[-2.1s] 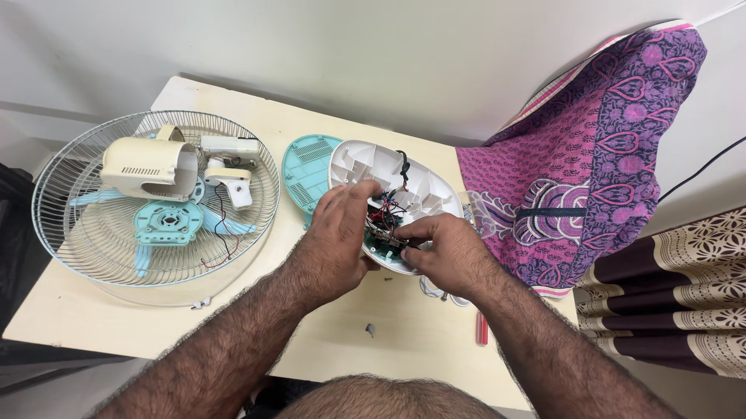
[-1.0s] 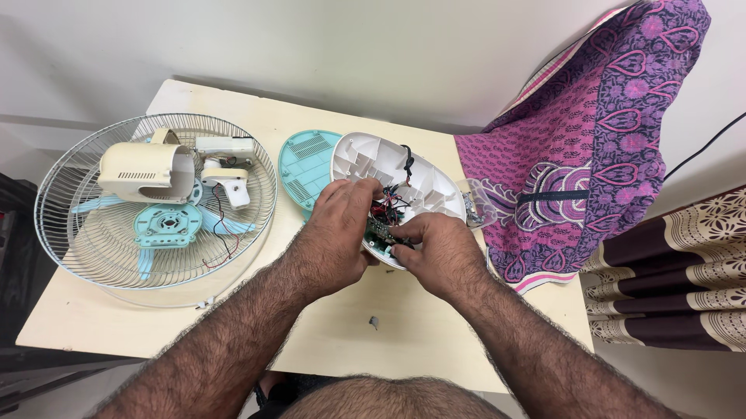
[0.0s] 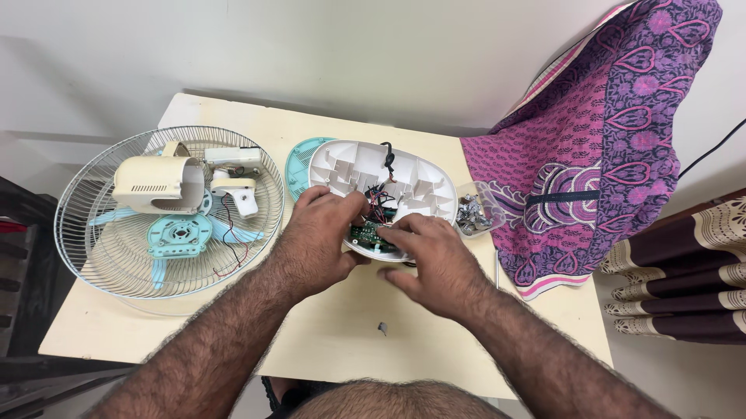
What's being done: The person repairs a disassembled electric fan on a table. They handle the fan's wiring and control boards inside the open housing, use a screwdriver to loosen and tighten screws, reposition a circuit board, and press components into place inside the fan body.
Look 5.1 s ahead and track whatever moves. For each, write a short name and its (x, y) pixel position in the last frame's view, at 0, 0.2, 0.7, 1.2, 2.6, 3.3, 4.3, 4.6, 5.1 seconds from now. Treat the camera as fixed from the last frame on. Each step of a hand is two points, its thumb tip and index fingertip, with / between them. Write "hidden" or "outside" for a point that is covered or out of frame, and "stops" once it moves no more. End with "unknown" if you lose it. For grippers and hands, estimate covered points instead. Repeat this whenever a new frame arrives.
white fan base housing: (382, 198) (378, 194) (374, 181) (374, 179) (386, 174) (386, 184) (389, 189) (388, 194) (382, 189)
green circuit board: (372, 235) (372, 229) (372, 211) hidden hidden hidden hidden hidden hidden
left hand: (361, 261)/(360, 216) (362, 252)/(362, 221) (359, 235)/(358, 210) (355, 200)/(365, 190) (382, 167)/(396, 159) (373, 181)/(390, 167) (363, 187)/(381, 149) (362, 195)/(379, 161) (356, 199)/(368, 169)
right hand: (385, 280)/(382, 229) (384, 257)/(386, 226) (384, 238)/(384, 212) (397, 218)/(392, 196) (408, 162)/(399, 142) (407, 177)/(394, 153) (413, 187)/(408, 169) (409, 193)/(405, 177) (403, 206)/(414, 188)

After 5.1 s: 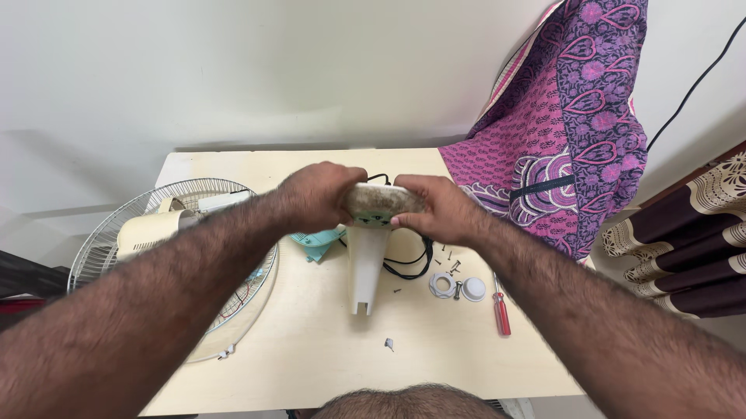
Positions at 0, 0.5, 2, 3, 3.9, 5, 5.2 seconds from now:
white fan base housing: (371, 212) (364, 205) (361, 238) (361, 267) (366, 263) (358, 253) (358, 253)
green circuit board: hidden (364, 234) (360, 276) (352, 314) (354, 311) (351, 298) (351, 297)
left hand: (348, 226)/(354, 196) (330, 239)/(340, 233) (345, 274)/(345, 271) (339, 309)/(335, 307) (342, 306)/(336, 302) (338, 293)/(331, 287) (337, 293)/(331, 287)
right hand: (394, 224)/(402, 206) (390, 251)/(383, 237) (393, 299)/(378, 278) (382, 354)/(367, 320) (373, 367)/(368, 318) (376, 352)/(367, 318) (377, 349)/(366, 318)

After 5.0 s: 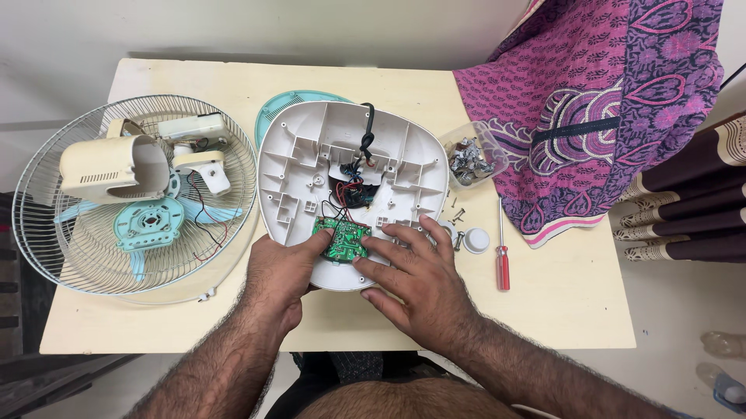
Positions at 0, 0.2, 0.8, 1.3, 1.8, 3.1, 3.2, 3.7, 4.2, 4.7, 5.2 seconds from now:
white fan base housing: (352, 191) (352, 191) (347, 187) (343, 187) (348, 186) (363, 183) (365, 184) stops
small metal screw: hidden hidden hidden hidden (456, 219) (377, 202) (376, 206) (378, 219) (373, 227) (351, 248) (349, 248)
left hand: (329, 235)/(322, 227) (328, 234)/(321, 226) (322, 229)/(314, 222) (315, 229)/(308, 226) (320, 227)/(313, 222) (336, 225)/(327, 224) (337, 224)/(330, 220) (339, 225)/(332, 221) (338, 229)/(331, 225) (342, 231)/(335, 226) (343, 226)/(338, 224)
right hand: (368, 298)/(360, 263) (369, 294)/(359, 263) (442, 261)/(443, 252) (466, 228)/(470, 224) (462, 225)/(465, 224) (385, 206)/(380, 196) (379, 211)/(374, 203) (386, 222)/(383, 218) (383, 233)/(379, 229) (361, 252)/(360, 246) (360, 254)/(360, 247)

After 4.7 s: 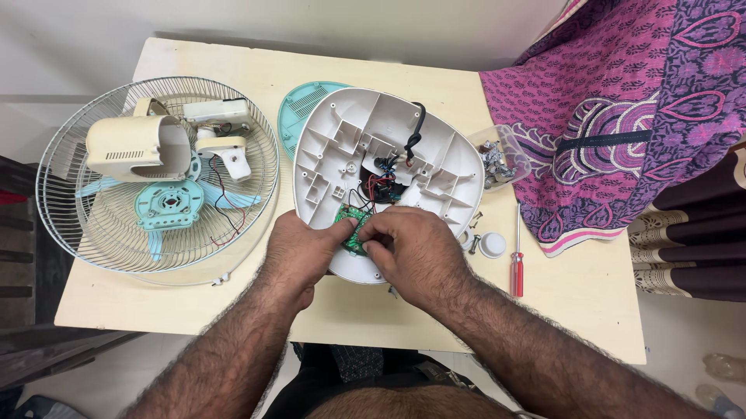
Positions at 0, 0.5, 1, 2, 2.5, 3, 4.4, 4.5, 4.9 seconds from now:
small metal screw: (360, 242) (358, 242) (361, 243) (388, 225) (386, 225) (390, 226) hidden hidden hidden
right hand: (370, 247)/(369, 241) (368, 249)/(369, 243) (371, 249)/(370, 241) (397, 232)/(395, 224) (395, 236)/(391, 227) (403, 231)/(393, 226) (399, 236)/(397, 216) stops

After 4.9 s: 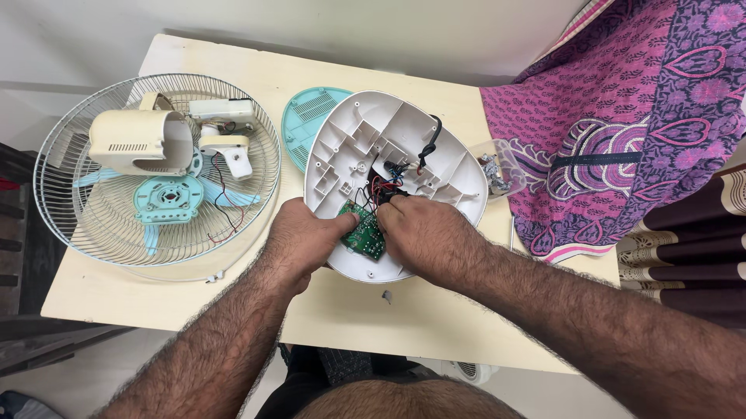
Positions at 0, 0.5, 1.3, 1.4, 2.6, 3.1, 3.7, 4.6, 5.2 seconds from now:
left hand: (355, 223)/(344, 217) (356, 229)/(343, 225) (354, 227)/(340, 224) (357, 226)/(340, 223) (354, 219)/(341, 215) (354, 215)/(339, 211) (359, 221)/(339, 217) (362, 214)/(348, 213) (366, 212)/(352, 214)
right hand: (394, 238)/(393, 221) (392, 249)/(393, 232) (393, 244)/(394, 235) (390, 244)/(394, 235) (389, 236)/(391, 226) (395, 232)/(393, 223) (399, 238)/(400, 227) (375, 239)/(379, 226) (372, 242)/(376, 228)

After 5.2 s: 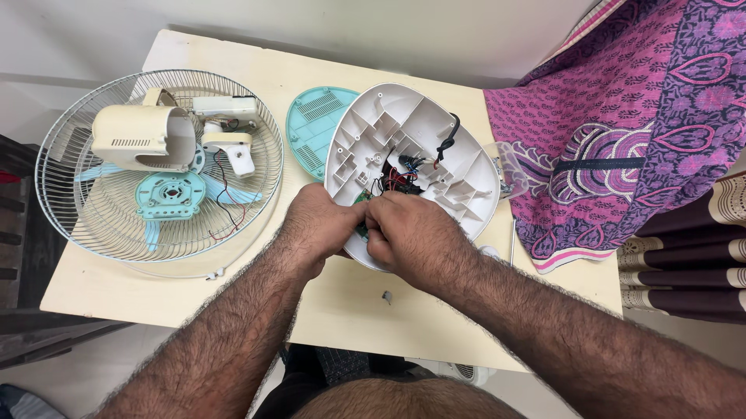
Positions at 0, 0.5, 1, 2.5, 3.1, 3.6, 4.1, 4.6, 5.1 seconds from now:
white fan base housing: (408, 177) (409, 178) (411, 176) (385, 163) (378, 152) (393, 159) (395, 169) stops
green circuit board: (364, 219) (365, 219) (369, 217) (369, 205) (366, 190) (377, 196) (387, 209) stops
red-handled screwdriver: (512, 251) (512, 251) (512, 251) (512, 251) (519, 265) (690, 203) (478, 177) (431, 190) (430, 190)
left hand: (370, 211)/(356, 212) (371, 210)/(357, 210) (376, 211)/(361, 212) (353, 190)/(344, 202) (351, 180)/(346, 191) (363, 189)/(357, 189) (376, 202)/(370, 200) stops
right hand: (375, 240)/(379, 226) (379, 240)/(384, 231) (379, 237)/(391, 232) (496, 248)/(514, 232) (501, 272)/(513, 274) (653, 165)/(644, 167) (539, 73)/(475, 123) (489, 82)/(443, 133) (486, 89)/(440, 137)

